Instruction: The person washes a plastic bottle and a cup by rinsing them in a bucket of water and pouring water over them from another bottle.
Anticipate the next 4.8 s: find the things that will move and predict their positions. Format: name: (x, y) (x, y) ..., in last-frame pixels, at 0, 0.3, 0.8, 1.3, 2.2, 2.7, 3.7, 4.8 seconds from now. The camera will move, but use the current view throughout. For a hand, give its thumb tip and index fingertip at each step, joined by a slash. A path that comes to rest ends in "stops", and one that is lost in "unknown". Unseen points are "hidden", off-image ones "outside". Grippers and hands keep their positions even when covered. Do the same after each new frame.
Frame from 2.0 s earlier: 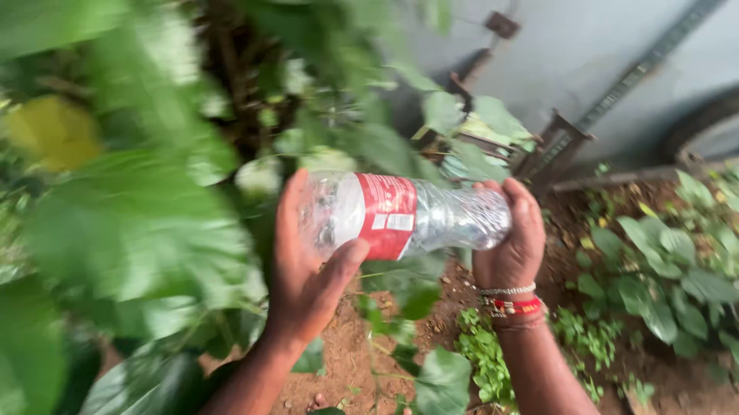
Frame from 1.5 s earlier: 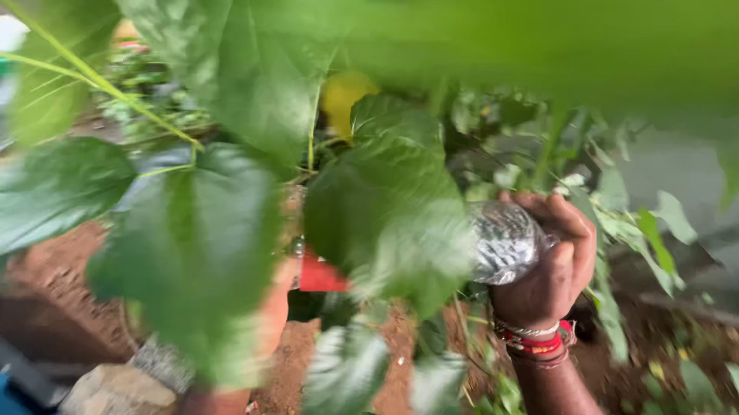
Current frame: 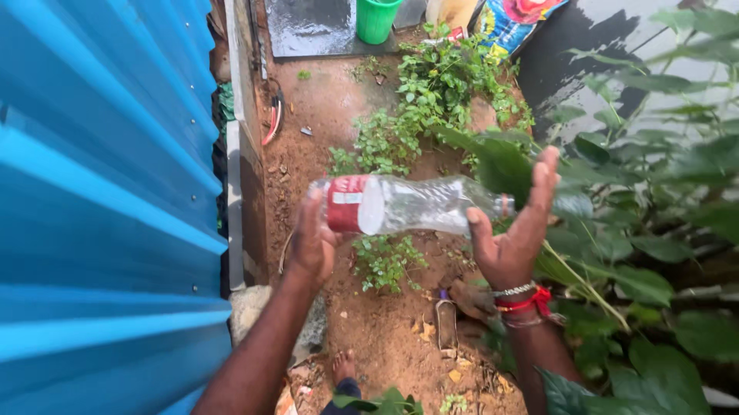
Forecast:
clear plastic bottle with red label: (413, 205) (444, 166) (466, 121) (432, 54) outside outside outside outside
left hand: (315, 191)/(330, 183) (355, 163)/(379, 160) (400, 130)/(422, 133) (380, 50)/(395, 58) outside outside outside outside
right hand: (471, 206)/(544, 163) (493, 148)/(537, 115) (506, 88)/(538, 67) (460, 30)/(481, 21) outside outside outside outside

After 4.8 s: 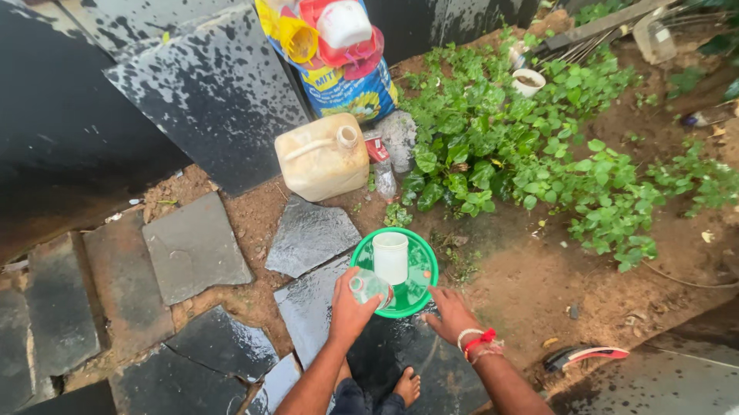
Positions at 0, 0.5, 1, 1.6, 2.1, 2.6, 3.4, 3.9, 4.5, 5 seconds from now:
clear plastic bottle with red label: (371, 289) (379, 280) (380, 275) (372, 271) (376, 275) (376, 276) (373, 278) (376, 275) (383, 275) (384, 274)
white plastic cup: (390, 257) (390, 251) (387, 244) (390, 245) (390, 244) (388, 244) (393, 248) (412, 253) stops
left hand: (378, 298)/(355, 268) (384, 288)/(368, 263) (381, 275)/(369, 254) (373, 263)/(360, 242) (383, 278)/(375, 254) (382, 278)/(372, 256) (381, 278)/(369, 257) (382, 279)/(374, 258) (389, 281)/(381, 256) (388, 278)/(385, 257)
right hand: (426, 318)/(430, 287) (394, 274)/(396, 242) (389, 265)/(392, 239) (391, 269)/(387, 240) (392, 272)/(384, 243) (392, 270)/(389, 250) (397, 275)/(404, 265) (408, 276)/(420, 272) (411, 280)/(421, 276) (411, 283)/(420, 278)

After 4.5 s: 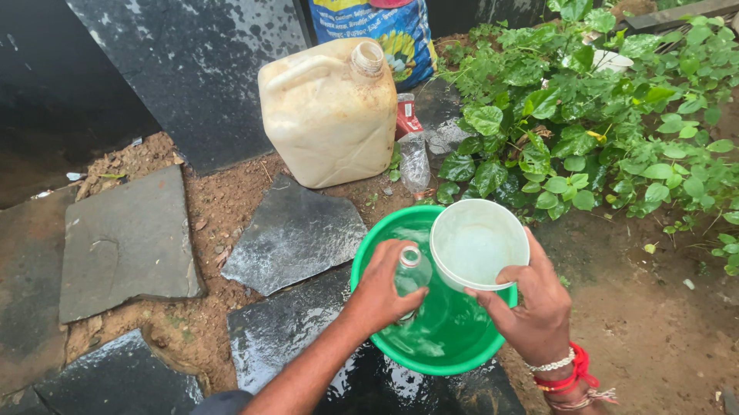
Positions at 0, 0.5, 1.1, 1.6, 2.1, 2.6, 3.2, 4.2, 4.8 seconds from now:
white plastic cup: (478, 247) (477, 245) (476, 247) (472, 245) (473, 242) (469, 240) (467, 240) (468, 236) (469, 232)
right hand: (476, 288)/(501, 275) (477, 292)/(503, 277) (481, 292)/(505, 277) (475, 292)/(500, 276) (473, 291)/(499, 272) (473, 288)/(494, 270) (471, 286)/(493, 270) (471, 283)/(490, 267) (469, 278)/(488, 264)

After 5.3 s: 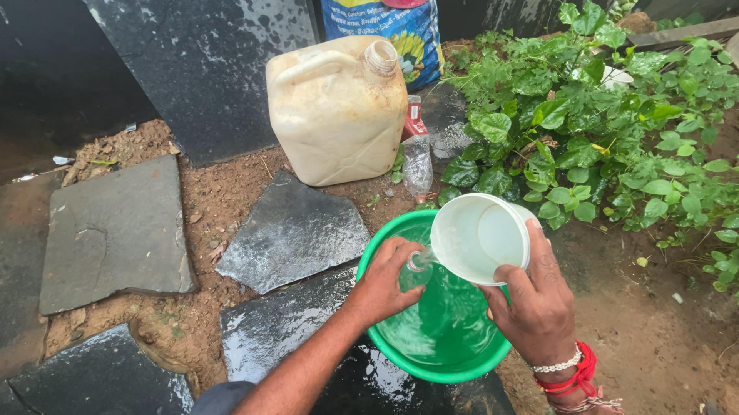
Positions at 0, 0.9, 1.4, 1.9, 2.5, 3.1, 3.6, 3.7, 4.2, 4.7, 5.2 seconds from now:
white plastic cup: (485, 239) (490, 238) (493, 235) (494, 229) (505, 226) (508, 223) (512, 221) (512, 221) (498, 233) (471, 267) (473, 275)
right hand: (481, 284)/(503, 273) (482, 284)/(505, 273) (487, 283)/(507, 272) (485, 276)/(506, 266) (496, 273)/(515, 261) (494, 268)/(517, 262) (498, 266)/(516, 261) (499, 268)/(515, 262) (486, 278)/(504, 272) (469, 302)/(489, 292) (475, 303)/(495, 270)

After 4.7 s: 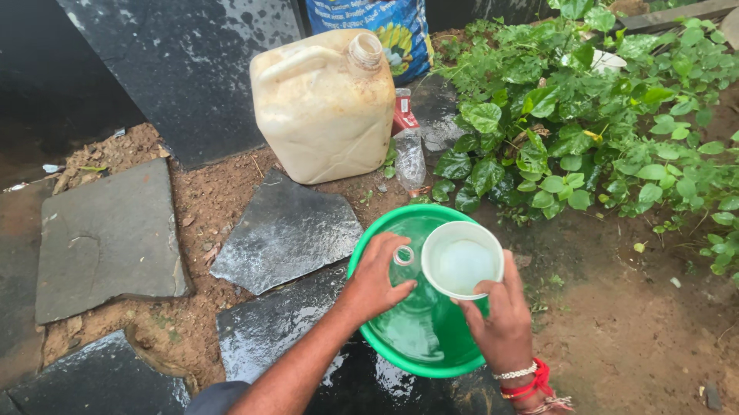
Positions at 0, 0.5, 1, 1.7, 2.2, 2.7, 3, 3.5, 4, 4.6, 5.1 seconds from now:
white plastic cup: (462, 261) (462, 269) (463, 279) (463, 279) (463, 279) (463, 279) (448, 286) (442, 273) (467, 262) (477, 272) (466, 283)
right hand: (460, 296)/(479, 286) (463, 297)/(483, 263) unknown

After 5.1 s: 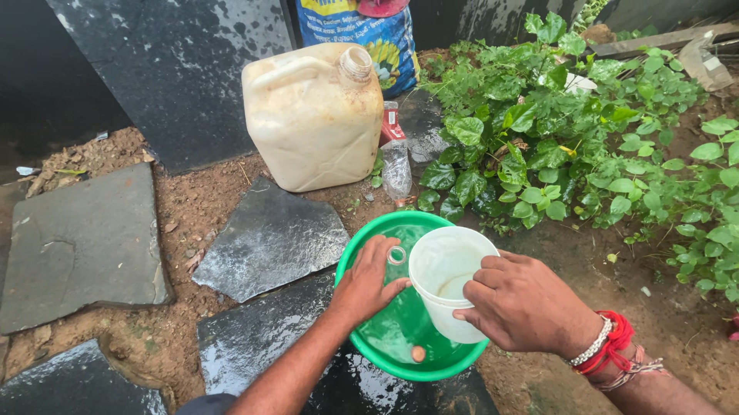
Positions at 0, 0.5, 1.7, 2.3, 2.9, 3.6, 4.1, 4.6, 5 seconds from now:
white plastic cup: (455, 284) (454, 289) (462, 293) (466, 294) (470, 296) (476, 297) (480, 300) stops

